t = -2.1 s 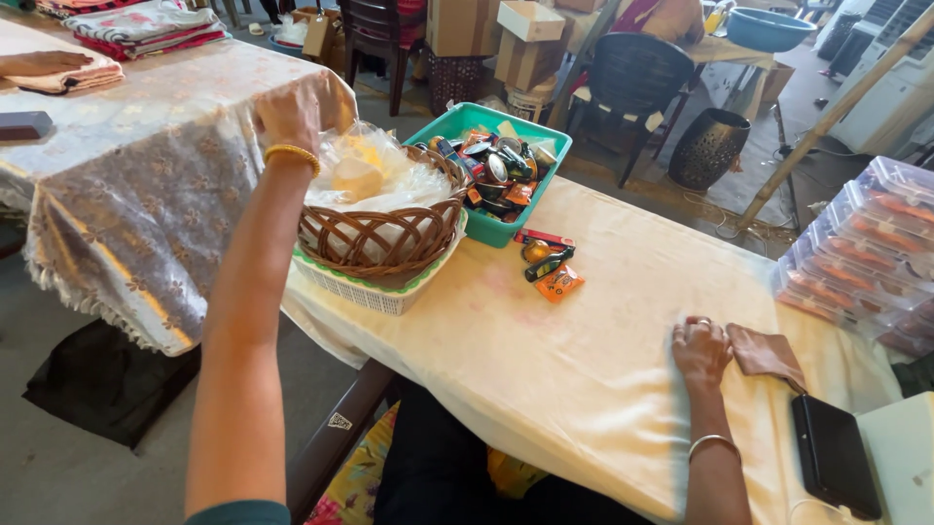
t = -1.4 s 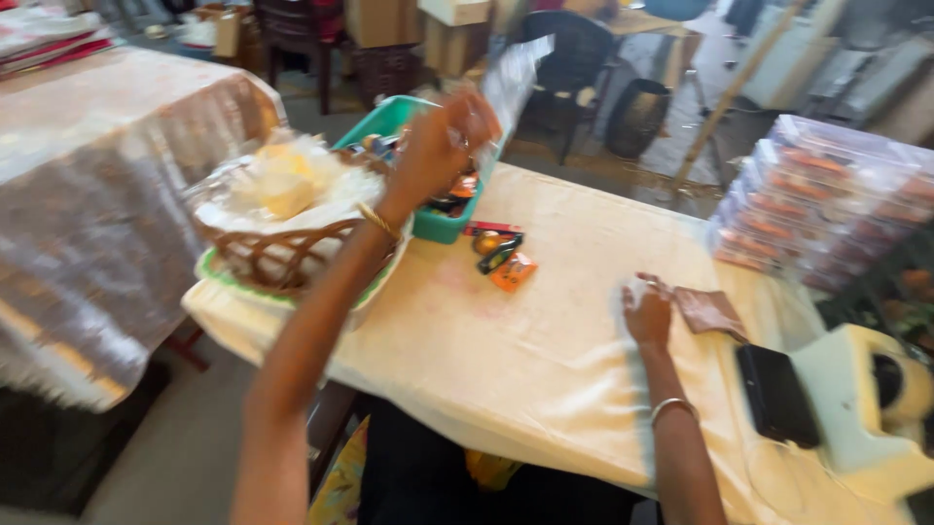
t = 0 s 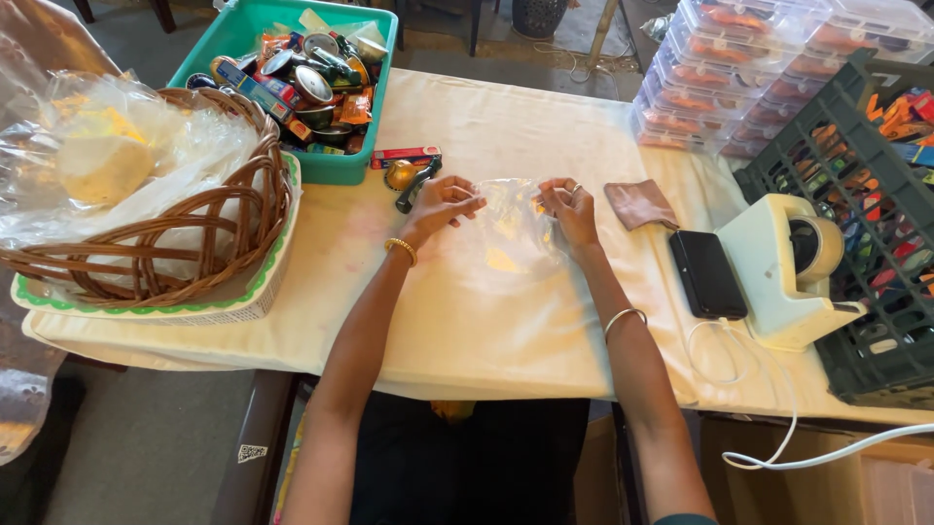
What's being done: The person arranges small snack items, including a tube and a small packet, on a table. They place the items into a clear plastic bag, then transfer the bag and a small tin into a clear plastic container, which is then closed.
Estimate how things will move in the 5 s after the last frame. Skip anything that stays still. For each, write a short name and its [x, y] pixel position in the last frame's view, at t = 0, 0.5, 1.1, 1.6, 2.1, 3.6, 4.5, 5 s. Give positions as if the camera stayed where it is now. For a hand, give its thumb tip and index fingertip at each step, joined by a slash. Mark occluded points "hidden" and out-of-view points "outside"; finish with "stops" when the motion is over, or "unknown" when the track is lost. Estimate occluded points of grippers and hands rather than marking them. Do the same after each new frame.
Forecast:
clear plastic bag: [514, 225] [514, 223] [515, 213] [530, 211] [505, 183] [513, 215] [511, 188] [542, 175]
left hand: [484, 200]/[476, 196] [476, 187]/[474, 191] [474, 172]/[468, 175] [503, 216]/[495, 206] [507, 196]/[503, 213] [497, 195]/[489, 193] [441, 159]/[432, 159] [450, 186]/[406, 143]
right hand: [544, 188]/[546, 186] [544, 186]/[545, 186] [556, 179]/[557, 182] [579, 170]/[578, 172] [565, 172]/[573, 171] [546, 190]/[540, 202] [546, 198]/[540, 192] [580, 178]/[582, 180]

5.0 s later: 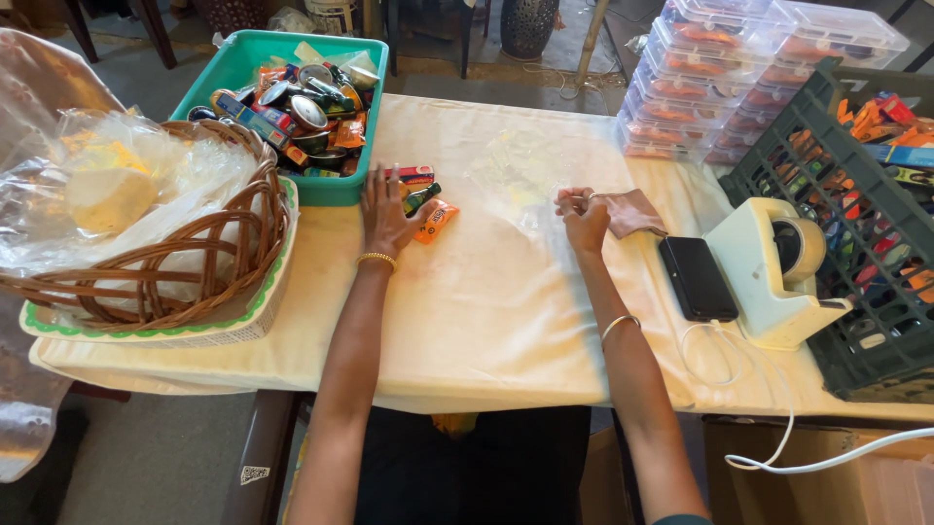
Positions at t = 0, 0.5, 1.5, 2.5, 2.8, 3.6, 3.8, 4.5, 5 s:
clear plastic bag: [525, 190] [564, 208] [504, 190] [490, 211] [493, 197] [481, 196] [478, 200] [487, 213] [489, 228]
red and blue toothpaste box: [410, 174] [440, 175] [526, 193] stops
small dark green bottle: [420, 197] [452, 194] [532, 231] stops
small orange packet: [435, 222] [466, 220] [543, 253] stops
left hand: [437, 203]/[393, 163] [462, 207]/[422, 173] [462, 189]/[456, 187] [450, 182]/[452, 185] [450, 182]/[458, 185] [433, 178]/[443, 181] [435, 177]/[446, 182] [476, 188]/[474, 168] [467, 197]/[496, 193]
right hand: [561, 191]/[564, 193] [593, 175]/[594, 176] [548, 186]/[548, 185] [533, 196]/[542, 193] [543, 185]/[552, 184] [541, 183]/[524, 181] [558, 183]/[529, 167] [512, 204]/[495, 178] [461, 246]/[470, 187]

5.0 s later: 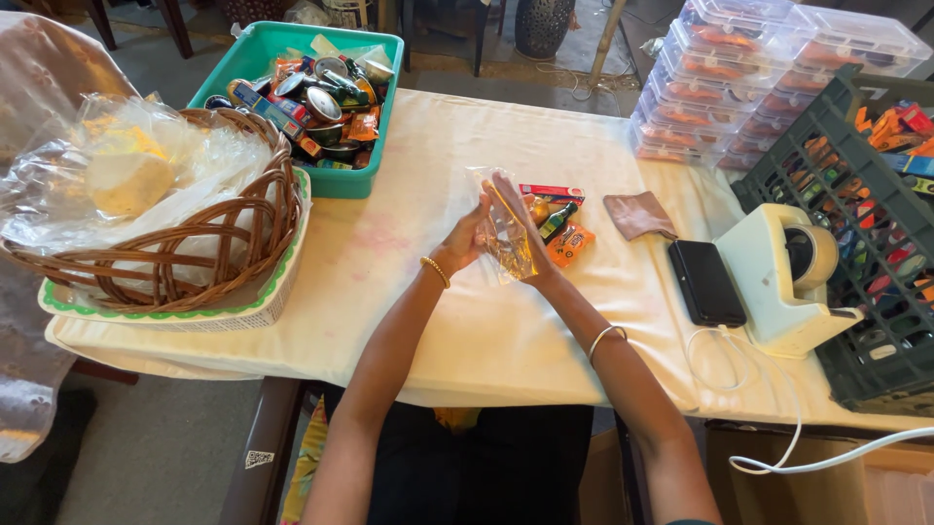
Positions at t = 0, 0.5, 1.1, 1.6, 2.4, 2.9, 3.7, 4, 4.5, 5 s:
clear plastic bag: [504, 226] [415, 185] [420, 183] [421, 182] [414, 189] [460, 178] [500, 204] [500, 210] [504, 219] [508, 222]
red and blue toothpaste box: [552, 191] [552, 191] [544, 177] [565, 176] [495, 196] [496, 173] [513, 186] [507, 191] stops
left hand: [483, 194]/[511, 191] [410, 164]/[416, 152] [420, 164]/[426, 155] [420, 165]/[428, 155] [390, 166]/[407, 159] [451, 173]/[465, 160] [440, 166]/[439, 155] [479, 182]/[471, 165] [489, 197]/[477, 178] [497, 215]/[484, 189]
right hand: [476, 243]/[487, 184] [495, 229]/[501, 209] [544, 206]/[556, 186] [559, 191]/[574, 195] [528, 206]/[531, 188] [512, 209]/[544, 178] [542, 203]/[549, 179] [530, 206]/[541, 183] [523, 206]/[542, 189] [522, 207]/[546, 192]

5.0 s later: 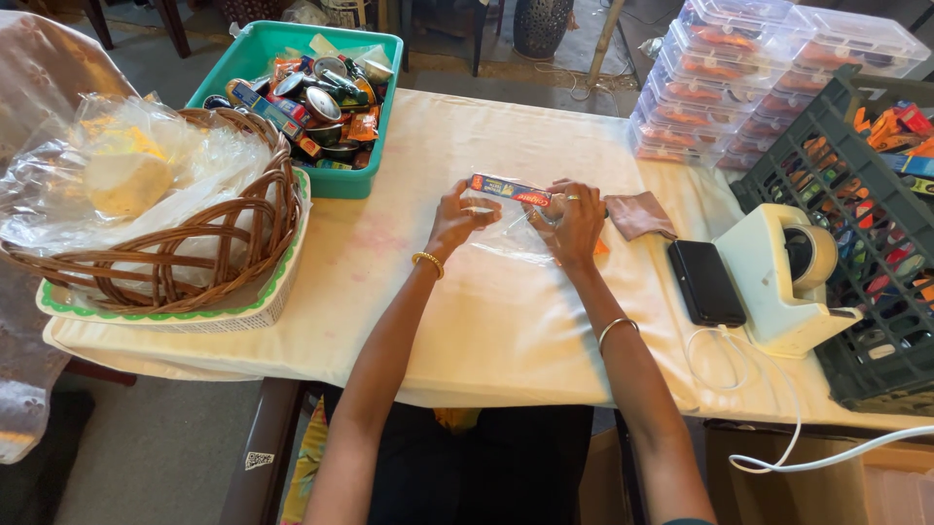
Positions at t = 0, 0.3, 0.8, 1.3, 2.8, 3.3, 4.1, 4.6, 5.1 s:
clear plastic bag: [511, 222] [511, 217] [503, 209] [469, 173] [491, 191] [495, 199] [493, 206] [496, 212] [467, 173]
red and blue toothpaste box: [511, 191] [515, 187] [499, 180] [442, 157] [475, 171] [485, 178] [482, 181] [488, 187] [448, 161]
small dark green bottle: hidden hidden hidden [563, 225] [564, 170] [526, 196] [500, 199] [481, 200] [445, 172]
left hand: [499, 214]/[487, 188] [494, 185]/[489, 188] [481, 185]/[479, 192] [426, 174]/[435, 176] [455, 178]/[460, 184] [465, 181]/[469, 188] [473, 196]/[465, 192] [479, 202]/[475, 198] [444, 179]/[443, 178]
right hand: [525, 207]/[549, 192] [528, 207]/[551, 193] [548, 197]/[559, 182] [579, 204]/[585, 199] [604, 176]/[600, 184] [569, 183]/[564, 188] [536, 206]/[540, 200] [532, 202]/[531, 203] [576, 205]/[593, 201]

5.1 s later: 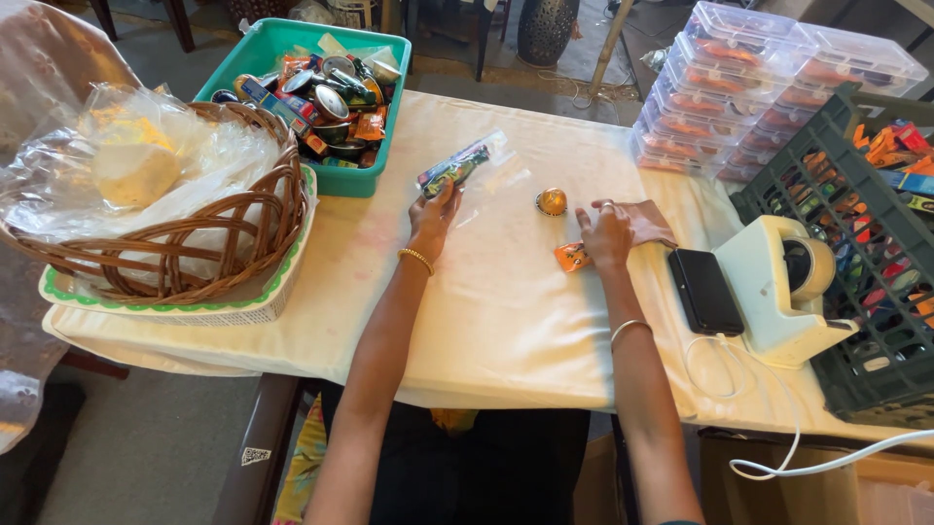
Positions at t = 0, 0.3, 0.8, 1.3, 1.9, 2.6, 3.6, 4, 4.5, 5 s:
clear plastic bag: [471, 175] [473, 175] [472, 174] [475, 179] [492, 197] [490, 222] stops
red and blue toothpaste box: [452, 163] [450, 165] [453, 163] [455, 166] [477, 176] [480, 200] [485, 205] stops
small dark green bottle: [455, 174] [454, 175] [458, 175] [462, 181] [481, 191] [482, 212] stops
small orange packet: [572, 257] [572, 257] [575, 262] [579, 227] [564, 198] [529, 239] [490, 240] [495, 240] [477, 237] [479, 239]
left hand: [448, 181]/[447, 180] [455, 186]/[447, 182] [456, 181]/[449, 181] [454, 184]/[446, 179] [471, 190]/[463, 190] [468, 205]/[443, 173] [451, 197]/[447, 195] [445, 197]/[439, 192] [447, 197]/[442, 194] [462, 187]/[459, 183]
right hand: [579, 209]/[596, 205] [568, 238]/[611, 226] [561, 244]/[585, 245] [584, 198]/[589, 208] [571, 192]/[577, 181] [537, 219]/[539, 215] [536, 216]/[529, 212] [531, 241]/[528, 238] [520, 244]/[515, 242] [520, 248]/[512, 236]

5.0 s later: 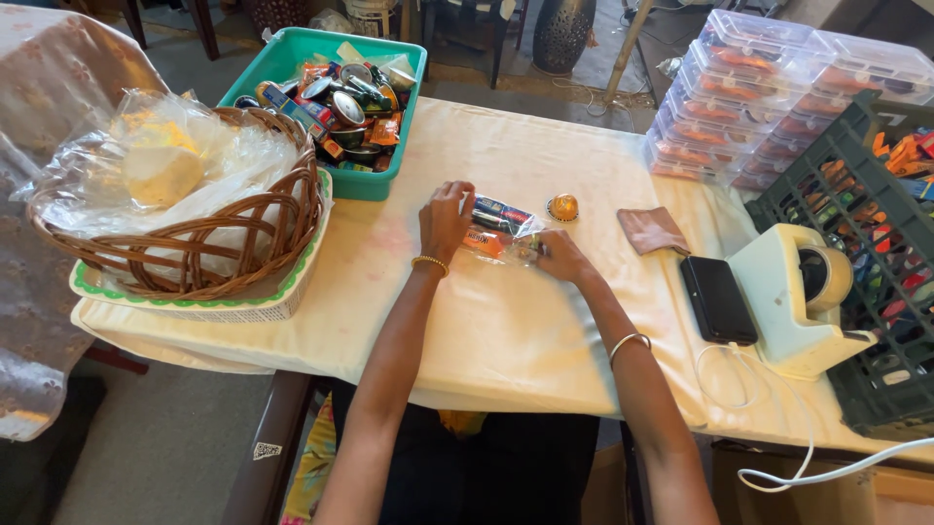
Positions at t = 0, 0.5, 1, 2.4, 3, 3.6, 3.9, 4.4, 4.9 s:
clear plastic bag: [501, 232] [498, 233] [506, 205] [525, 216] [527, 218] [523, 216] stops
red and blue toothpaste box: [501, 210] [499, 211] [514, 197] [552, 219] [550, 224] [546, 222] stops
small dark green bottle: [495, 223] [495, 221] hidden [532, 220] [531, 222] [528, 219] stops
small orange packet: [485, 244] [506, 252] hidden [507, 226] [505, 225] [501, 223] stops
left hand: [472, 194]/[469, 189] [516, 282]/[507, 257] [515, 200]/[516, 198] [489, 179]/[492, 181] [499, 185]/[493, 178] [487, 184]/[493, 183] [482, 187]/[487, 184] [485, 176]/[469, 184] [488, 177]/[472, 154]
right hand: [530, 255]/[521, 243] [563, 214]/[564, 207] [574, 202]/[576, 192] [579, 195]/[576, 182] [574, 198]/[580, 189] [576, 199]/[578, 193] [571, 208]/[572, 207] [573, 203]/[570, 204] [573, 200]/[574, 204]

